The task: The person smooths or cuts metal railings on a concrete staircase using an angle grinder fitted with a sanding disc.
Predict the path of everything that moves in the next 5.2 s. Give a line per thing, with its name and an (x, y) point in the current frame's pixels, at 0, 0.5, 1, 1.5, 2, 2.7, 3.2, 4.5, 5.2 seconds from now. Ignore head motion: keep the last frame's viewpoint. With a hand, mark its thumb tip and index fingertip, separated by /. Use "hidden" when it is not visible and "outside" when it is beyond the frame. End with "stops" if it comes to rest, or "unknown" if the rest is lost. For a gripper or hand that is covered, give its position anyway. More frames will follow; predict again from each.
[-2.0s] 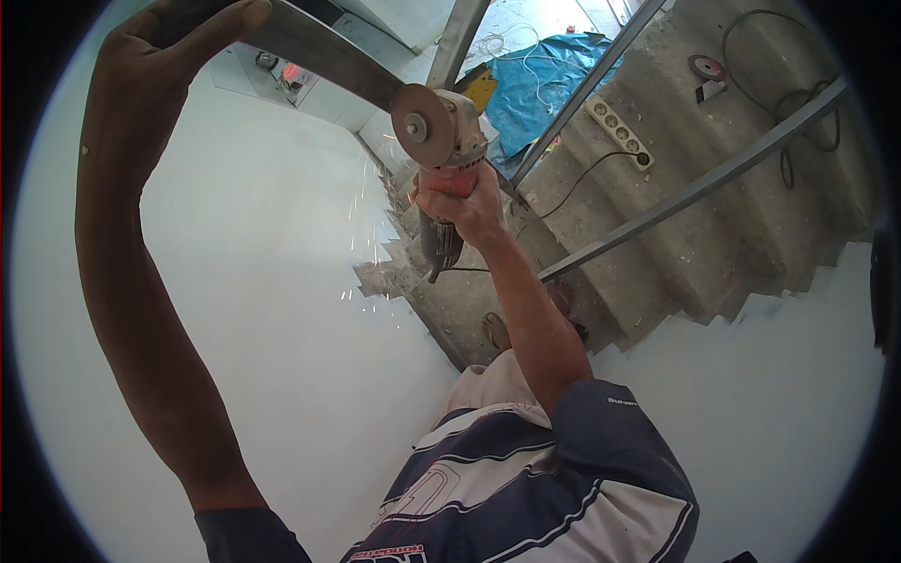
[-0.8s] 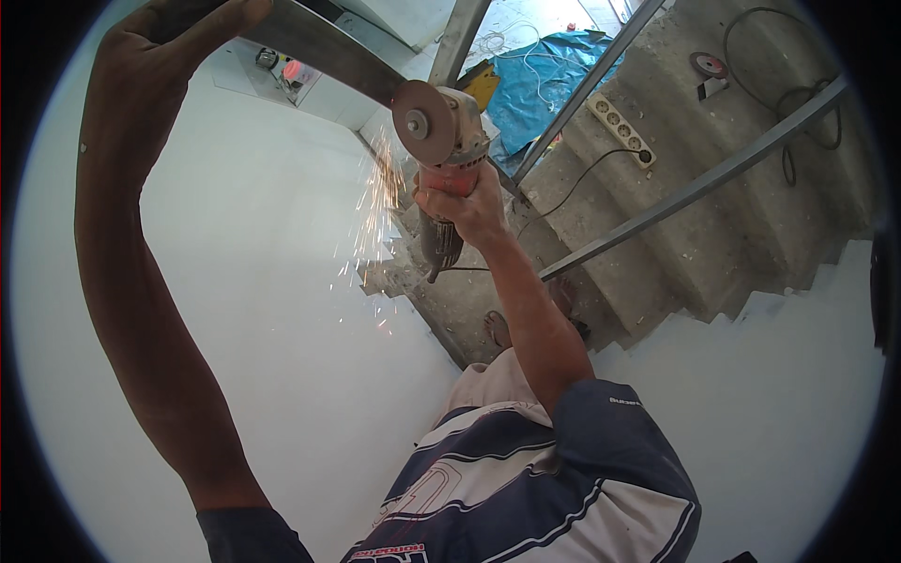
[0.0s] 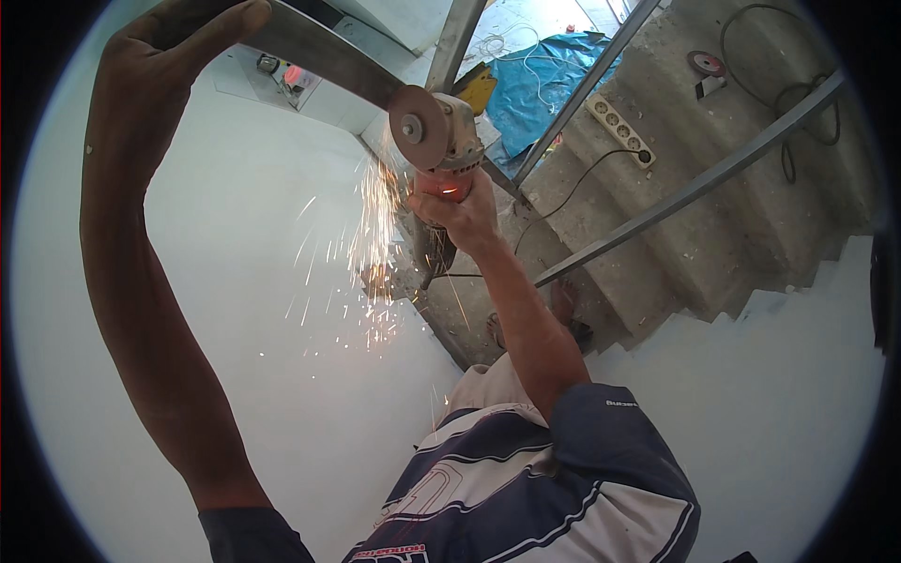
left hand: (246, 30)/(224, 7) (241, 37)/(218, 15) (241, 37)/(216, 15) (241, 37)/(215, 19) (245, 29)/(224, 9) (232, 47)/(205, 21) (261, 32)/(230, 5) (250, 31)/(225, 12) (251, 28)/(229, 8)

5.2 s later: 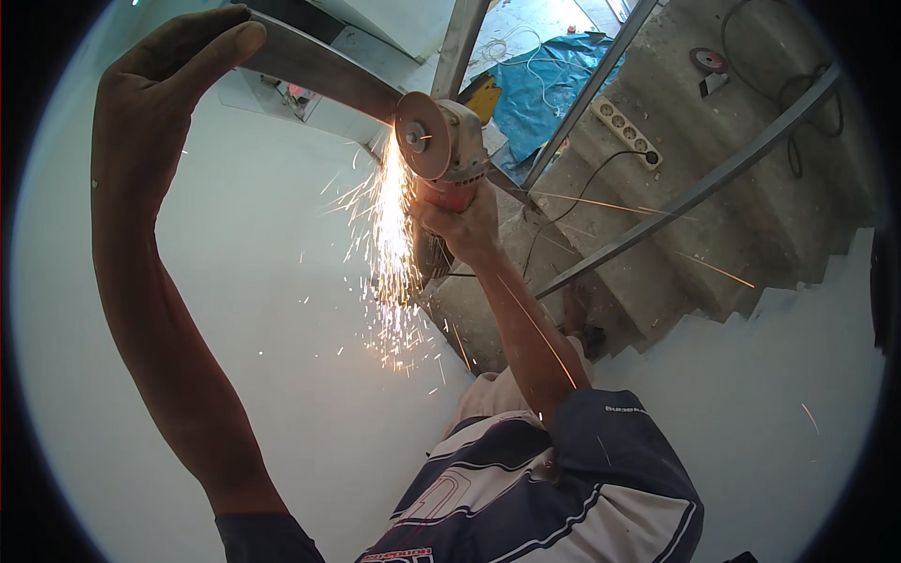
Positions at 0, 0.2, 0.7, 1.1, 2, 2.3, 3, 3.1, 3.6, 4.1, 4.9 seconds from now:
left hand: (262, 38)/(239, 17) (264, 42)/(249, 13) (265, 39)/(238, 18) (263, 38)/(232, 19) (263, 45)/(235, 18) (251, 43)/(228, 23) (251, 41)/(226, 25) (252, 40)/(225, 24) (259, 46)/(234, 21) (250, 50)/(225, 27) (250, 60)/(226, 33)

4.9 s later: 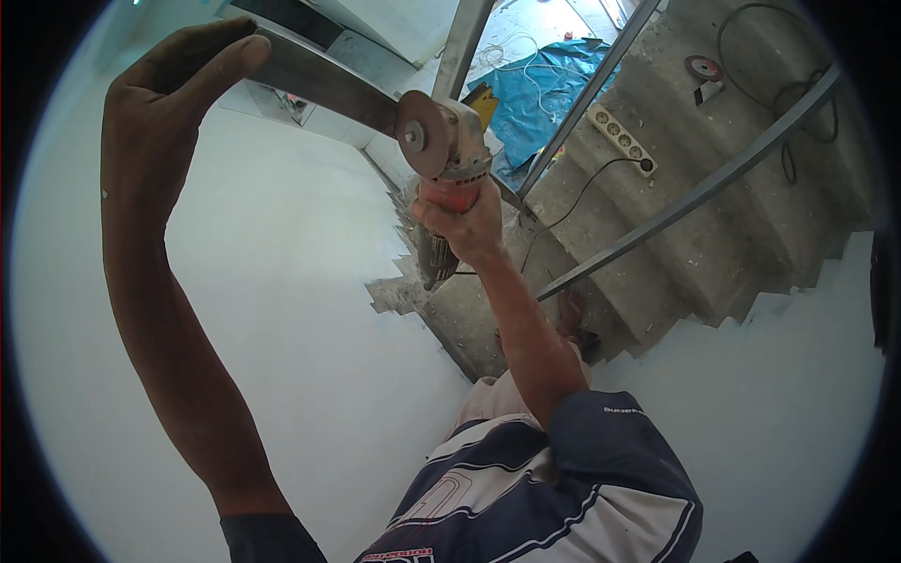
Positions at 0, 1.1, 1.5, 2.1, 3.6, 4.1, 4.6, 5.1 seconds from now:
red and black angle grinder: (449, 190) (449, 191) (494, 205) (550, 257) (551, 155) (549, 167) (540, 176) (535, 176)
left hand: (263, 55)/(238, 29) (264, 43)/(237, 25) (279, 39)/(263, 26) (305, 28)/(260, 13) (285, 113)/(257, 78) (283, 108)/(252, 74) (289, 104)/(260, 72) (293, 105)/(263, 72)
right hand: (418, 206)/(430, 178) (422, 208)/(432, 184) (477, 224)/(475, 193) (548, 272)/(522, 250) (556, 171)/(543, 193) (550, 183)/(538, 201) (538, 193)/(528, 207) (541, 200)/(529, 207)

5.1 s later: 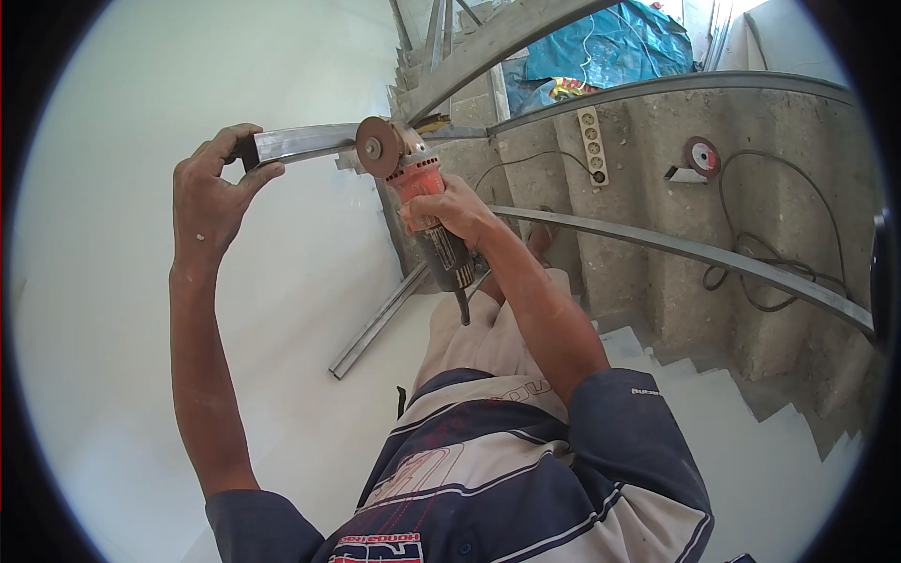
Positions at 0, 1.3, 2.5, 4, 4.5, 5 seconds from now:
red and black angle grinder: (421, 191) (436, 221) (422, 180) (413, 175) stops
left hand: (275, 165)/(260, 132) (410, 262)/(436, 237) (411, 224)/(448, 189) unknown
right hand: (408, 213)/(410, 206) (405, 242)/(455, 206) (403, 210)/(438, 164) (395, 206)/(431, 166) stops

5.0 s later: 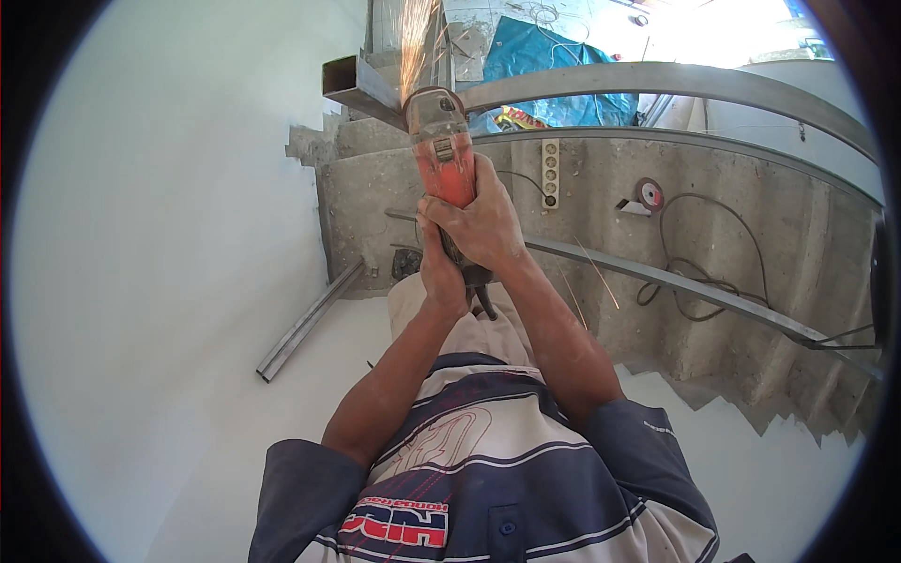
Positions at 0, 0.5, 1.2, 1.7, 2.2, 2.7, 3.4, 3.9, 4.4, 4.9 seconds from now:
red and black angle grinder: (448, 176) (449, 171) (449, 170) (448, 168) (449, 166) (449, 161) (450, 159) (450, 157) (462, 155) (449, 160)
right hand: (429, 203)/(463, 168) (429, 199)/(464, 161) (428, 197)/(464, 160) (429, 195)/(464, 160) (429, 192)/(465, 159) (430, 188)/(464, 155) (429, 183)/(464, 152) (430, 180)/(464, 152) (443, 184)/(478, 150) (431, 189)/(464, 157)

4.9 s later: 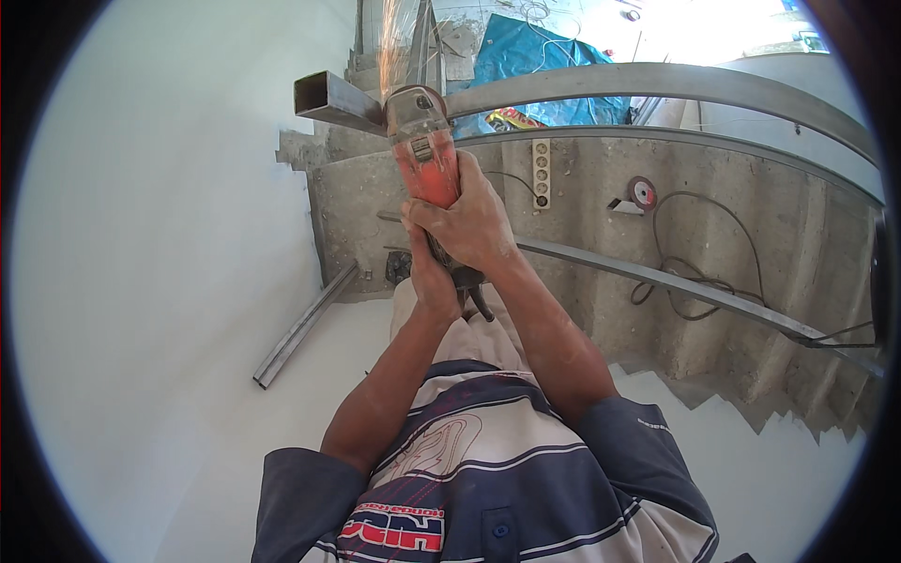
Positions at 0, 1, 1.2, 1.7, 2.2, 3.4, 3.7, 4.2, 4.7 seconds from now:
red and black angle grinder: (431, 175) (432, 172) (433, 172) (433, 170) (432, 170) (437, 174) (451, 182) (457, 228) (469, 186)
left hand: (404, 222)/(441, 197) (406, 219)/(437, 193) (406, 217)/(441, 191) (406, 214)/(441, 186) (404, 213)/(443, 186) (413, 221)/(447, 197) (420, 233)/(450, 204) (292, 202)/(289, 196) outside/(328, 30)
right hand: (413, 206)/(446, 170) (413, 202)/(447, 164) (414, 202)/(447, 163) (413, 199)/(446, 161) (413, 197)/(446, 160) (418, 204)/(450, 171) (431, 213)/(461, 172) (441, 258)/(471, 213) (453, 200)/(472, 173)

